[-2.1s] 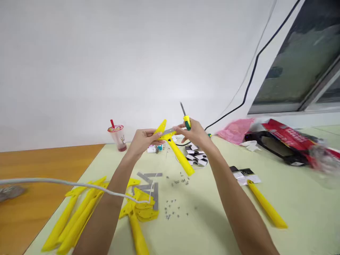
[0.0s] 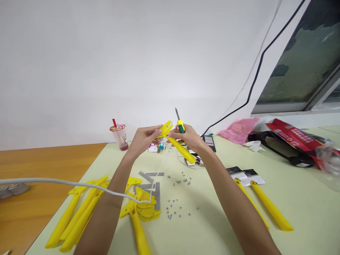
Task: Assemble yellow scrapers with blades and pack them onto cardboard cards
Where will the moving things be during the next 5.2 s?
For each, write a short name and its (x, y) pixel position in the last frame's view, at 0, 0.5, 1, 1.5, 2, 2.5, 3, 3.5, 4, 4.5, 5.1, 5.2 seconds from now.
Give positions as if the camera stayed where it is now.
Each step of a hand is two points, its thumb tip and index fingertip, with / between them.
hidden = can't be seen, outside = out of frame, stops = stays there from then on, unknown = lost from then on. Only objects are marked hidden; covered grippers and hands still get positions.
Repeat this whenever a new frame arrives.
left hand: (166, 130)/(164, 125) (165, 136)/(166, 128) (164, 137)/(166, 132) (166, 137)/(165, 128) (166, 137)/(164, 126) (163, 129)/(162, 133) (162, 128)/(160, 132) (162, 129)/(160, 131) (162, 129)/(160, 133) (161, 127)/(159, 132) (163, 132)/(160, 132) (166, 135)/(163, 135)
right hand: (166, 136)/(178, 131) (166, 137)/(174, 134) (164, 138)/(174, 136) (165, 136)/(172, 134) (163, 135)/(171, 133) (164, 137)/(171, 133) (163, 135)/(170, 134) (164, 133)/(174, 131) (165, 131)/(177, 129) (164, 131)/(175, 129) (166, 131)/(180, 127) (170, 136)/(183, 128)

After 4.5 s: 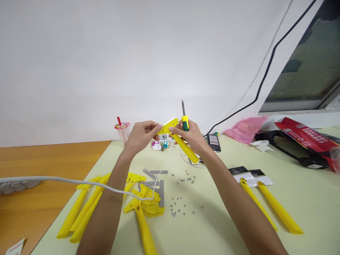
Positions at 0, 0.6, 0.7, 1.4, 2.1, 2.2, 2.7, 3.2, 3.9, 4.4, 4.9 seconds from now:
yellow scraper handle with blade: (181, 143) (176, 146) (178, 148) (197, 156) (205, 159) (207, 158) (209, 160) (200, 160) (186, 165) (186, 171) (188, 197)
green and yellow screwdriver: (185, 119) (188, 118) (190, 117) (207, 118) (212, 123) (216, 122) (217, 123) (199, 128) (187, 132) (190, 134) (195, 164)
yellow scraper clamp plate: (168, 127) (170, 130) (173, 132) (192, 140) (200, 144) (202, 143) (205, 144) (193, 145) (180, 148) (180, 150) (178, 174)
left hand: (165, 126)/(163, 130) (167, 130)/(164, 131) (170, 133)/(167, 134) (187, 144)/(179, 148) (184, 181)/(186, 173) (183, 190)/(183, 185) (180, 196)/(182, 197) (181, 167)/(178, 166) (177, 152)/(174, 146) (177, 153)/(177, 149) (172, 174)/(172, 167)
right hand: (168, 129)/(179, 127) (171, 129)/(185, 126) (174, 135)/(188, 126) (196, 142)/(206, 133) (207, 147)/(213, 137) (208, 147)/(216, 136) (209, 150)/(217, 136) (197, 148)/(204, 138) (184, 152)/(190, 142) (183, 154)/(191, 144) (182, 178)/(192, 168)

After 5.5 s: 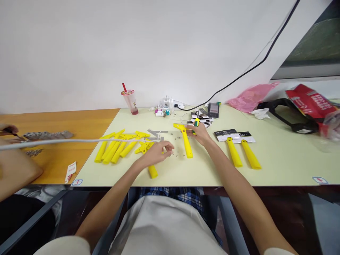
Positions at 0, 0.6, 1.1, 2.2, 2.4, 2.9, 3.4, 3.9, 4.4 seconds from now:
yellow scraper handle with blade: (186, 140) (185, 144) (186, 144) (178, 158) (178, 157) (175, 140) (173, 129) (170, 130) (159, 130)
green and yellow screwdriver: (196, 124) (190, 126) (189, 125) (178, 133) (178, 133) (190, 128) (192, 126) (192, 126) (191, 128)
yellow scraper clamp plate: (181, 127) (177, 132) (176, 133) (166, 146) (166, 145) (175, 126) (175, 121) (174, 121) (162, 114)
left hand: (173, 152)/(173, 151) (174, 147)/(174, 148) (175, 146)/(172, 146) (172, 143)/(170, 139) (172, 141)/(171, 137) (177, 138)/(176, 128) (172, 138)/(179, 124) (168, 137)/(179, 124) (164, 126)/(160, 113)
right hand: (184, 127)/(193, 125) (178, 132)/(188, 130) (178, 133)/(188, 131) (168, 139)/(177, 137) (169, 139)/(177, 136) (178, 126)/(188, 127) (180, 124)/(190, 126) (179, 125)/(188, 126) (191, 118)/(188, 127)

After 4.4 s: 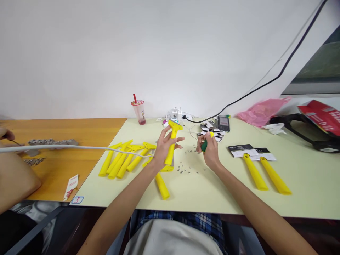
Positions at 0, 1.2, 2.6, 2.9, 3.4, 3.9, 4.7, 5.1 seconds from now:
yellow scraper handle with blade: (172, 142) (162, 147) (171, 156) stops
green and yellow screwdriver: (206, 142) (201, 136) (201, 137) (201, 136) (200, 136) (198, 137) (203, 136) (204, 135)
yellow scraper clamp plate: (175, 125) (170, 133) (184, 147) stops
left hand: (179, 138)/(173, 125) (166, 144)/(166, 130) (176, 153)/(179, 143) stops
right hand: (207, 131)/(203, 140) (200, 136)/(206, 128) (204, 134)/(212, 130) (202, 134)/(210, 130) (201, 135)/(208, 131) (199, 137)/(207, 131) (203, 130)/(210, 133) (207, 131)/(215, 131)

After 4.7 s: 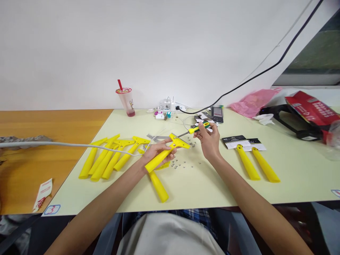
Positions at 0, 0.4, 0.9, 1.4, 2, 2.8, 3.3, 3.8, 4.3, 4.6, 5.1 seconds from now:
yellow scraper handle with blade: (163, 154) (163, 154) (163, 154) (164, 156) (162, 154) (160, 152) (160, 152) (160, 151) (160, 151) stops
green and yellow screwdriver: (198, 128) (200, 127) (197, 129) (195, 130) (167, 117) (170, 115) (170, 116) (174, 112) stops
yellow scraper clamp plate: (180, 142) (178, 142) (179, 142) (179, 144) (175, 139) (172, 136) (172, 135) (172, 133) (171, 133) (169, 133) (168, 131)
left hand: (171, 149)/(172, 138) (171, 149)/(172, 139) (171, 149)/(173, 139) (172, 151)/(172, 140) (169, 147)/(167, 137) (168, 145)/(163, 135) (168, 145)/(163, 135) (167, 144)/(163, 131) (165, 143)/(161, 132) stops
right hand: (199, 122)/(205, 125) (204, 123)/(211, 123) (198, 128)/(207, 122) (194, 131)/(204, 123) (163, 117)/(159, 108) (167, 120)/(159, 111) (161, 120)/(160, 112) (164, 119)/(166, 108) (167, 116)/(168, 112) (166, 117)/(168, 113) (167, 119)/(166, 114)

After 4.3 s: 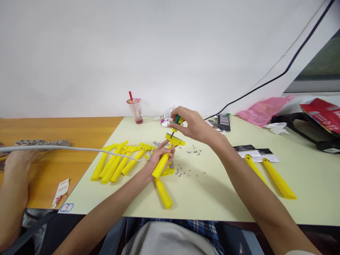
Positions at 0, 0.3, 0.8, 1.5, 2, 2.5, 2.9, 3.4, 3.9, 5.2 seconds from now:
green and yellow screwdriver: (177, 123) (176, 122) (176, 123) (177, 124) (178, 123) (182, 123) (188, 121) (201, 126) (199, 128) (190, 125)
right hand: (171, 125)/(172, 121) (171, 126)/(172, 122) (171, 128)/(171, 123) (172, 128)/(172, 122) (176, 128)/(173, 123) (179, 128)/(178, 123) (187, 125)/(184, 118) (199, 126)/(199, 122) (198, 129)/(198, 125) (187, 127)/(187, 121)

